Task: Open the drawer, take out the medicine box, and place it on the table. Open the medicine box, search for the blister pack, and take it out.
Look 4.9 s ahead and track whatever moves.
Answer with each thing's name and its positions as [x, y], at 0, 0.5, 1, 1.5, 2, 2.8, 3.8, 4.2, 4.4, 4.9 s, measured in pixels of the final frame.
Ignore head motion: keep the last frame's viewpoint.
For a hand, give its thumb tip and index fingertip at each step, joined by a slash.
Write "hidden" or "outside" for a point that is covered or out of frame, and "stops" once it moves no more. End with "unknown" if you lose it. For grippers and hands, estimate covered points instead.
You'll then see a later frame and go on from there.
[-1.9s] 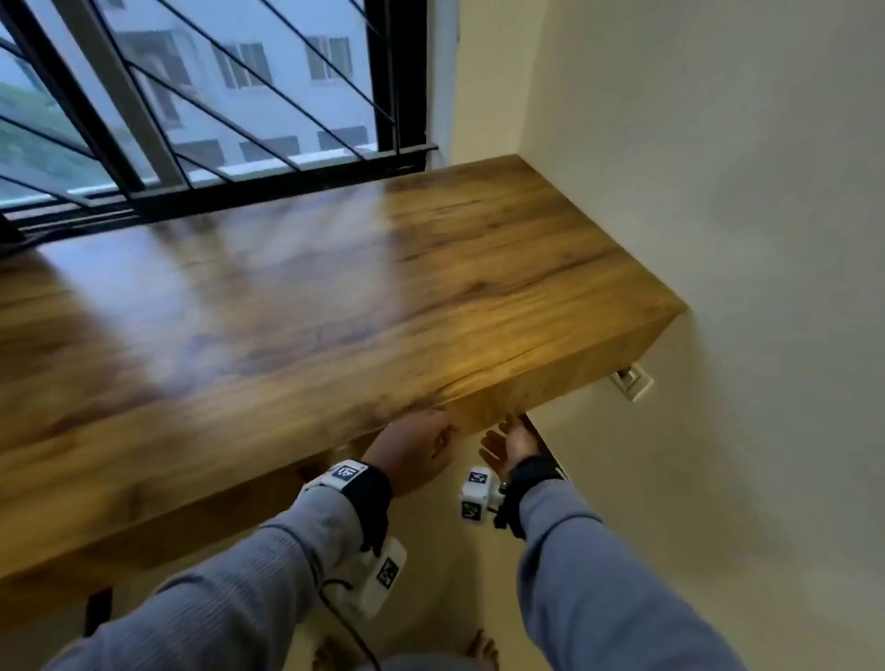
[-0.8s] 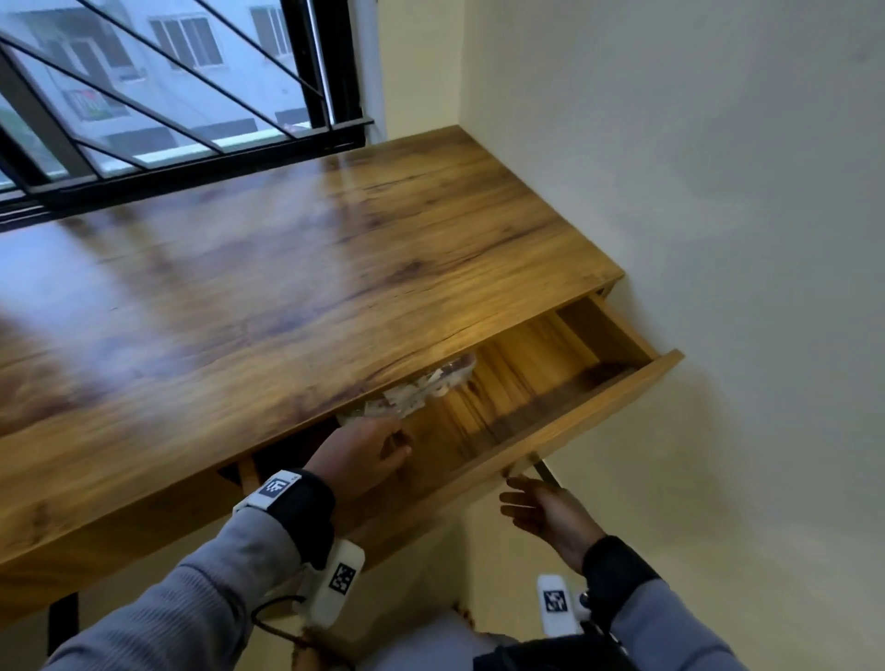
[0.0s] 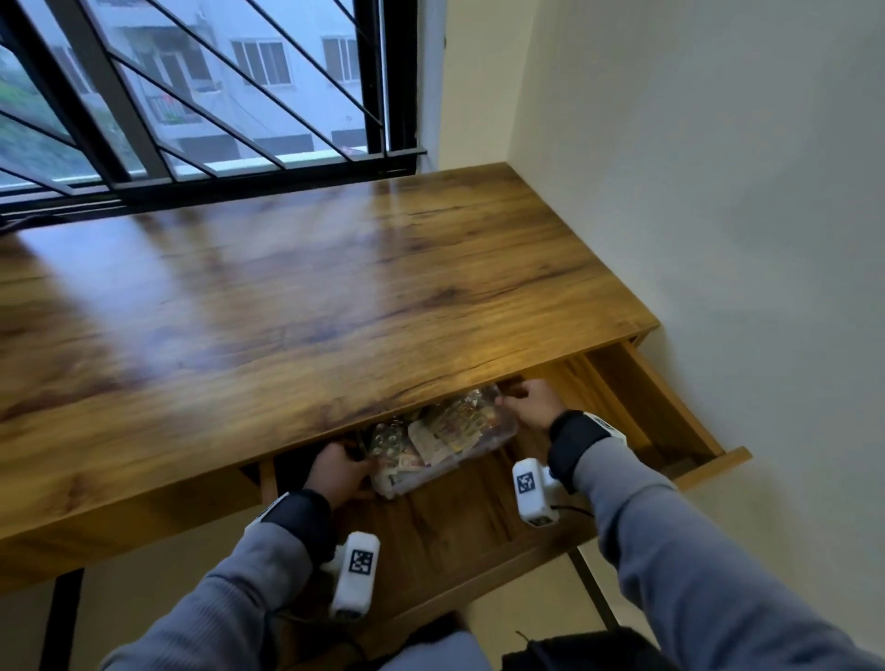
wooden drawer: [498, 498] [498, 498] [498, 498] [498, 498] [498, 498] [498, 498] [474, 418] [443, 410] [419, 416] hidden
clear plastic medicine box: [440, 439] [470, 469] [385, 380] [184, 274] stops
left hand: [379, 463]/[365, 460] [411, 517]/[396, 487] [297, 426]/[285, 414] [100, 300]/[95, 301] [112, 290]/[116, 293] [425, 546]/[418, 536] [426, 471]/[418, 458] [374, 423]/[372, 389] [349, 412]/[334, 382] [162, 321]/[148, 294]
right hand: [496, 401]/[507, 395] [548, 460]/[548, 450] [482, 362]/[481, 351] [280, 268]/[272, 260] [269, 260]/[267, 255] [485, 501]/[487, 501] [468, 467]/[492, 456] [462, 400]/[463, 396] [424, 409]/[428, 396] [268, 303]/[261, 291]

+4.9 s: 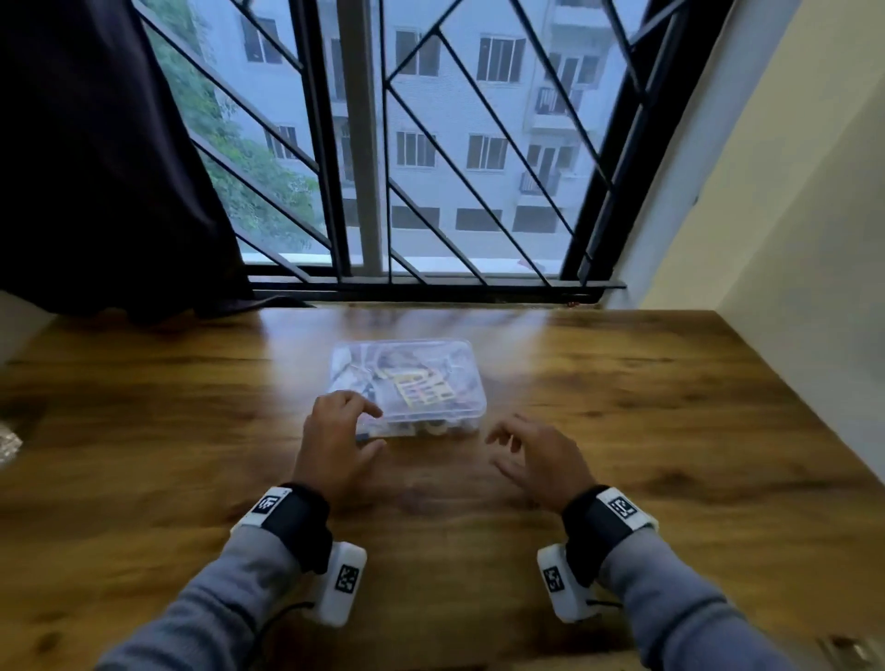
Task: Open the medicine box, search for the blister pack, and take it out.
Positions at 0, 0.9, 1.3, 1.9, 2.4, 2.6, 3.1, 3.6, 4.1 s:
clear plastic medicine box: [408, 389] [418, 374] [414, 370] [415, 370] [407, 372] [411, 369] [419, 400] [421, 409] [411, 406]
gold-backed blister pack of yellow capsules: [420, 387] [420, 387] [420, 387] [420, 387] [420, 387] [420, 387] [420, 387] [420, 387] [435, 412]
left hand: [382, 450]/[377, 419] [383, 421]/[370, 359] [380, 424]/[351, 368] [367, 416]/[358, 375] [362, 394]/[356, 371] [353, 392]/[352, 370] [344, 416]/[344, 387] [343, 432]/[342, 401] [348, 437]/[343, 397]
right hand: [492, 460]/[489, 445] [472, 433]/[458, 402] [383, 407]/[376, 394] [354, 403]/[363, 403] [448, 376]/[428, 352] [447, 273]/[437, 266] [472, 273]/[442, 266] [442, 325]/[433, 314] [438, 421]/[429, 393]

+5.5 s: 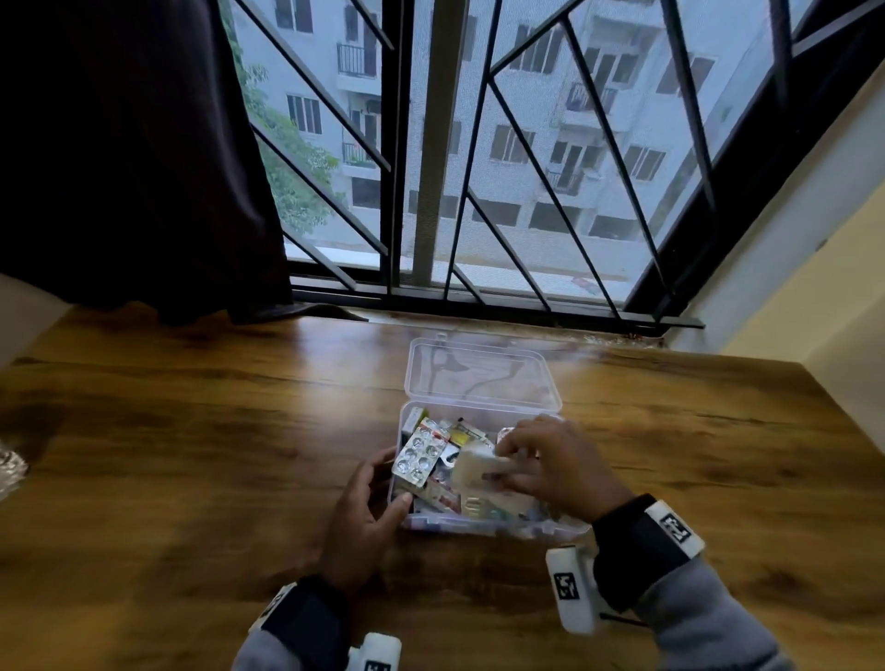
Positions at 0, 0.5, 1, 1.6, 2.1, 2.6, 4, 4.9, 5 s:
gold-backed blister pack of yellow capsules: [484, 504] [484, 504] [484, 504] [484, 504] [484, 504] [484, 504] [481, 489] [522, 434] [571, 428]
white paper sachet: [481, 473] [533, 416] [551, 398] [540, 428] [526, 458] stops
silver blister strip of round tablets: [420, 454] [420, 454] [420, 454] [420, 454] [405, 456] [484, 404] hidden hidden [539, 446]
left hand: [409, 500]/[401, 451] [412, 498]/[401, 450] [411, 498]/[400, 450] [410, 498]/[400, 450] [410, 497]/[401, 451] [398, 476]/[403, 450] [409, 487]/[404, 452] stops
right hand: [490, 483]/[491, 459] [533, 432]/[549, 426] [550, 410]/[547, 400] [538, 436]/[552, 397] [432, 474]/[416, 446] [506, 411]/[500, 409] [481, 490]/[469, 455] [528, 459]/[552, 483] [577, 454]/[595, 478]

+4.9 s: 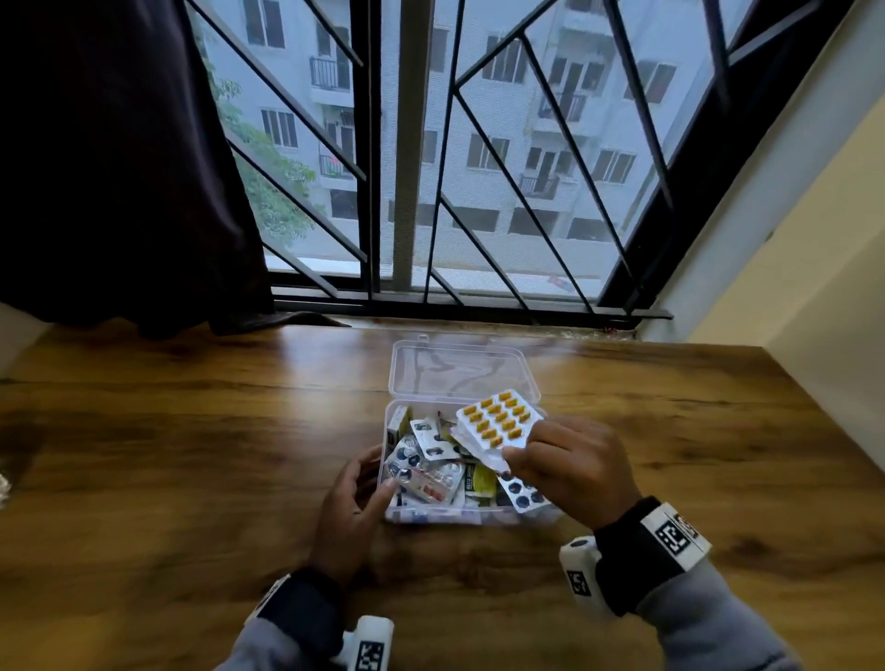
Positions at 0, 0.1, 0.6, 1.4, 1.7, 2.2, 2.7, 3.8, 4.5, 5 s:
gold-backed blister pack of yellow capsules: [499, 421] [544, 412] [608, 476] [615, 475] stops
small blue blister pack with silver back: [523, 491] [523, 491] [523, 491] [530, 485] [520, 481] [536, 460] [520, 448] hidden [537, 450] hidden
silver capsule blister pack: [434, 439] [434, 439] [434, 439] [434, 439] [434, 439] [434, 439] [434, 439] [450, 422] [497, 453] [498, 463]
left hand: [395, 484]/[388, 447] [395, 484]/[387, 448] [400, 488]/[393, 454] [420, 510]/[394, 467] [418, 511]/[392, 469] [415, 509]/[389, 470] [396, 499]/[384, 470] stops
right hand: [506, 443]/[530, 465] [551, 436]/[569, 457] [626, 498]/[636, 501] [546, 489]/[550, 455] [525, 494]/[538, 453] [562, 471]/[585, 480] [540, 453]/[553, 451] [456, 413]/[458, 417] [504, 428]/[510, 421] [424, 488]/[432, 454]

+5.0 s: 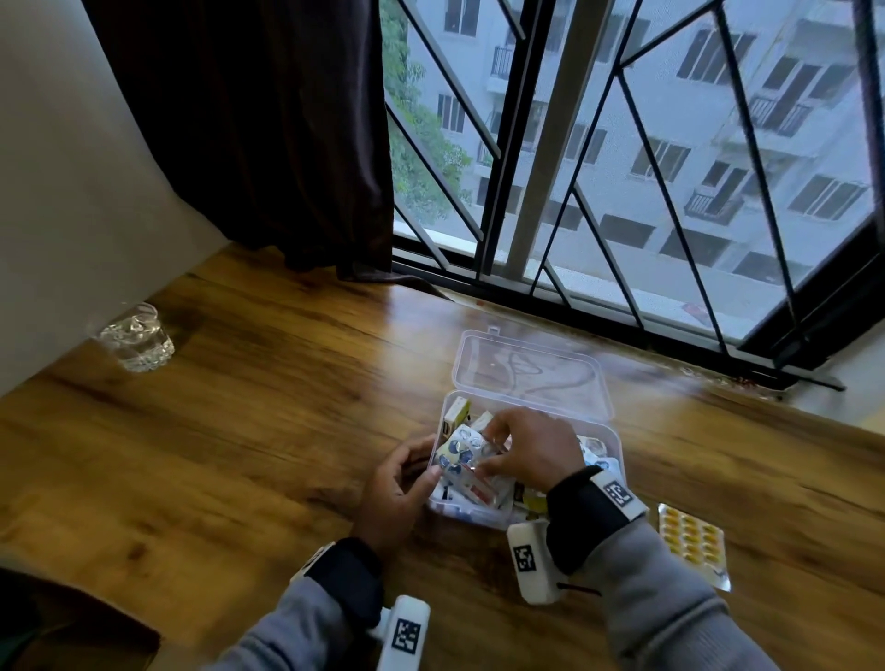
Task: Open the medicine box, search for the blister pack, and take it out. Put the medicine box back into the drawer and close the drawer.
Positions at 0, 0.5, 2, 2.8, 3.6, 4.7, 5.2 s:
small blue blister pack with silver back: hidden hidden [594, 478] [563, 497] stops
silver capsule blister pack: [550, 471] [544, 481] [543, 466] [512, 474] stops
large blue blister pack with silver back: [467, 462] [504, 426] [692, 541] stops
left hand: [438, 468]/[435, 438] [442, 469]/[439, 440] [456, 475]/[459, 436] [476, 501]/[462, 441] [466, 485]/[460, 439] [465, 481]/[450, 423] [467, 495]/[434, 441]
right hand: [470, 468]/[488, 439] [524, 450]/[539, 456] [575, 496]/[579, 453] [622, 422]/[626, 411] [615, 512]/[590, 481] [567, 540]/[570, 470] [572, 557]/[585, 486]

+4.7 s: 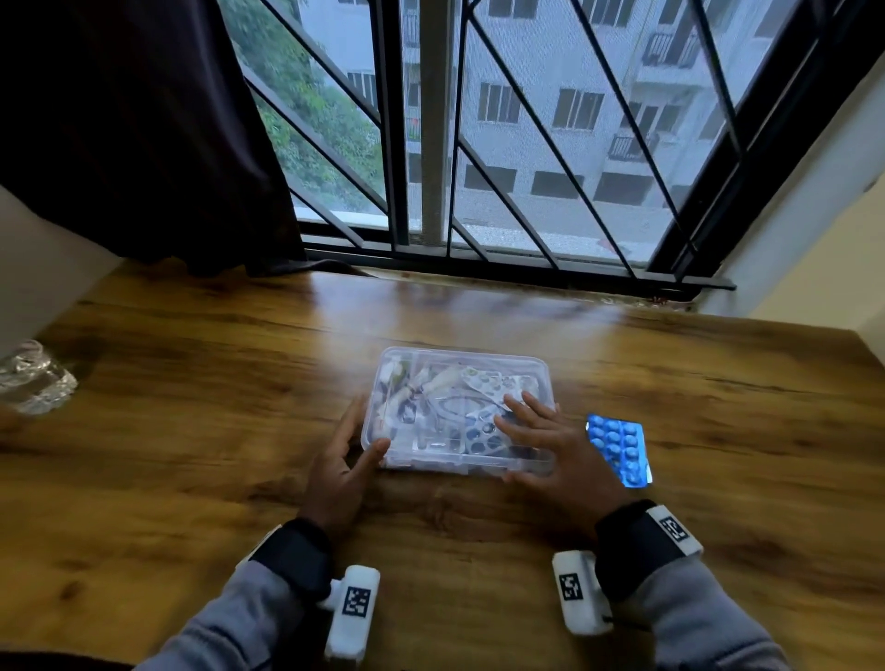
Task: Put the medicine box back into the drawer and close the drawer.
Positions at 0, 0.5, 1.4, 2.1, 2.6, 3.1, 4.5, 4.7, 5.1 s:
clear plastic medicine box: [460, 412] [461, 414] [453, 429] [453, 429] [453, 429] [453, 429] outside outside outside
left hand: [394, 442]/[374, 391] [399, 454]/[364, 413] outside outside outside outside outside outside outside
right hand: [502, 473]/[495, 410] [507, 487]/[508, 420] outside outside outside outside/[719, 652] outside outside outside

